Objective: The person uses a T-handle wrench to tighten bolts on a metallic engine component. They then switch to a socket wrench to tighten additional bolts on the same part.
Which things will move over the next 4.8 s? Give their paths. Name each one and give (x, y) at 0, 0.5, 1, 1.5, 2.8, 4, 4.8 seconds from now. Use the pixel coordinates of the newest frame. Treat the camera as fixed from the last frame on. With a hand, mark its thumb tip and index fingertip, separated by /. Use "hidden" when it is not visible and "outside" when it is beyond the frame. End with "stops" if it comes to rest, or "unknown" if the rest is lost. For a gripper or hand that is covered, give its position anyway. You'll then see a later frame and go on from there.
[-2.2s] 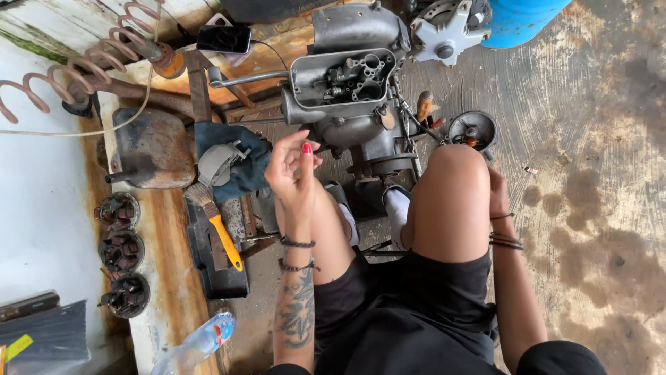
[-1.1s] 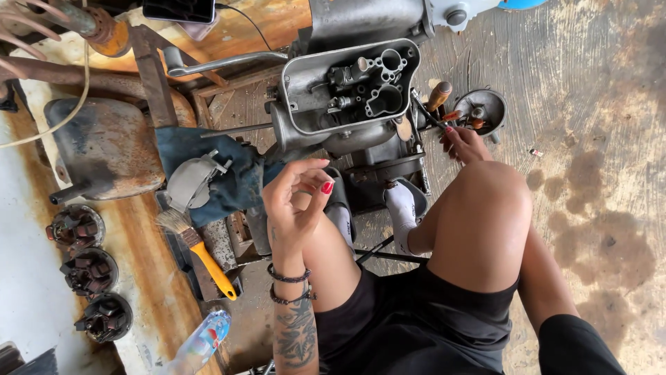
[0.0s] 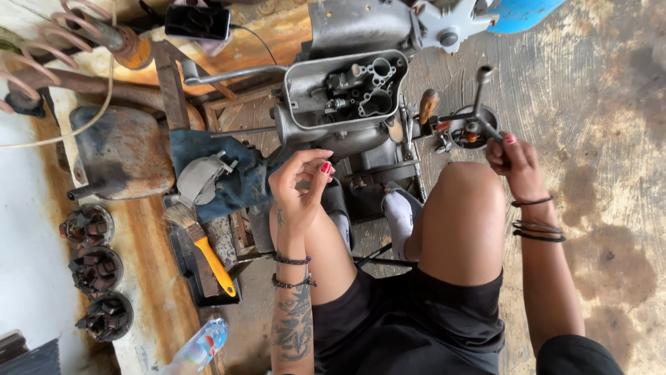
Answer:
Y-shaped metal socket wrench: (476, 115) (419, 34) (349, 34) (389, 53) (355, 54) (369, 66) (381, 66)
left hand: (327, 161)/(331, 153) (360, 8)/outside (295, 25)/(281, 0) (323, 32)/(322, 17) (339, 33)/(342, 1) (346, 21)/(359, 41) (348, 4)/(343, 51)
right hand: (511, 134)/(497, 154) (507, 5)/(511, 65) (394, 50)/(385, 50) (402, 58)/(399, 52) (357, 59)/(364, 51) (408, 16)/(404, 41) (436, 9)/(417, 33)

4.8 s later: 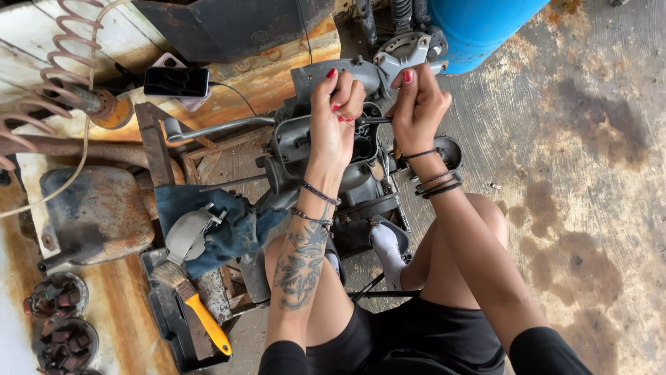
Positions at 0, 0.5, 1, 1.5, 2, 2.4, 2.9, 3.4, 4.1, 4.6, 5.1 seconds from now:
Y-shaped metal socket wrench: (373, 121) (367, 123) (371, 117) (373, 102) (363, 113) (366, 106) (344, 113) (370, 99) (367, 120) (367, 121) (362, 111)
left hand: (340, 73)/(337, 109) (328, 76)/(330, 113) (336, 90)/(339, 127) (294, 100)/(338, 111) (392, 152)/(399, 150) (389, 164)/(383, 142) (304, 95)/(302, 72) (356, 128)/(356, 119) (325, 107)/(315, 71) (321, 111)/(314, 66) (334, 118)/(334, 110)
right hand: (413, 72)/(396, 90) (454, 69)/(423, 81) (448, 47)/(421, 56) (372, 16)/(363, 43) (365, 23)/(356, 42) (366, 107)/(357, 93) (359, 126)/(346, 98) (393, 115)/(394, 124) (369, 127)/(371, 80) (372, 122)/(366, 101) (362, 125)/(373, 94)

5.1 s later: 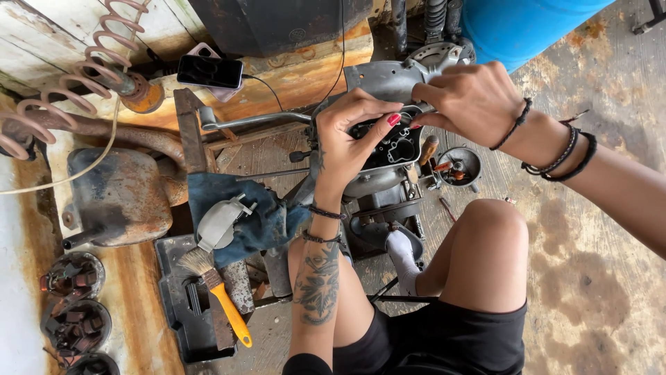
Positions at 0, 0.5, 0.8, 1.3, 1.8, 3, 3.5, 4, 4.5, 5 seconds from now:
Y-shaped metal socket wrench: (418, 110) (398, 110) (403, 107) (419, 109) (414, 123) (412, 118) (409, 122) (417, 116) (394, 117) (417, 119)
left hand: (398, 115)/(399, 107) (381, 104)/(382, 106) (379, 101)/(381, 101) (352, 92)/(366, 91) (389, 115)/(390, 70) (337, 92)/(386, 105) (304, 88)/(350, 95) (308, 87)/(354, 95) (300, 87)/(346, 93) (307, 83)/(351, 92)
right hand: (410, 125)/(424, 96) (393, 107)/(419, 121) (402, 146)/(396, 112) (429, 165)/(407, 141) (458, 153)/(443, 131) (410, 69)/(402, 54) (406, 173)/(414, 164) (460, 96)/(454, 83) (375, 109)/(356, 101) (467, 126)/(455, 123)

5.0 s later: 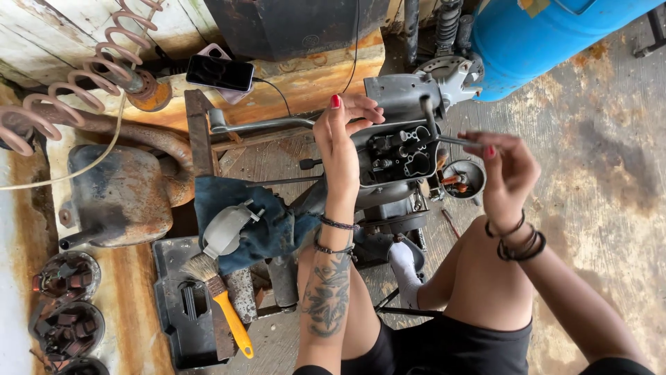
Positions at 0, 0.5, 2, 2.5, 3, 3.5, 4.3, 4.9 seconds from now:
left hand: (333, 96)/(375, 107) (336, 96)/(379, 107) (325, 100)/(351, 140) (328, 102)/(357, 141) stops
right hand: (488, 147)/(475, 143) (414, 85)/(384, 87) (395, 156)/(401, 145) (492, 119)/(476, 97) (416, 95)/(390, 94) (462, 159)/(435, 186) (410, 77)/(401, 85) (467, 166)/(422, 172)

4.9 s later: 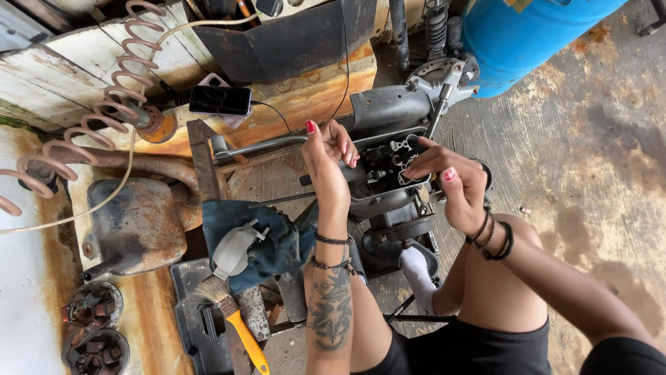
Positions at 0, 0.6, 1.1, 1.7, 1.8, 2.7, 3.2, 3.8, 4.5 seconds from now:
right hand: (450, 171)/(410, 179) (478, 78)/(474, 111) (356, 123)/(373, 130) (483, 119)/(471, 119) (468, 92)/(458, 90) (463, 150)/(436, 178) (387, 72)/(377, 91) (424, 172)/(412, 172) (483, 108)/(470, 92)

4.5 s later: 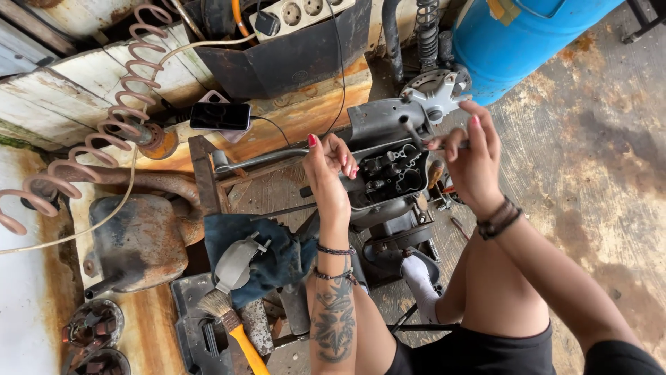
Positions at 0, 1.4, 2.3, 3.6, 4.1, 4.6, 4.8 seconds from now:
Y-shaped metal socket wrench: (424, 148) (424, 150) (417, 155) (428, 168) (446, 159) (475, 160) (504, 152)
short metal bolt: hidden hidden hidden hidden (387, 160) (444, 161) (433, 152)
left hand: (312, 135)/(346, 168) (309, 136)/(342, 168) (313, 137)/(344, 169) (365, 185)/(367, 186) (394, 160)/(405, 149) (452, 161)/(454, 146) (425, 152)/(430, 137)
right hand: (475, 119)/(462, 104) (465, 152)/(456, 152) (415, 153)/(412, 148) (431, 162)/(426, 164) (451, 145)/(437, 153) (490, 144)/(474, 152) (519, 131)/(500, 141)

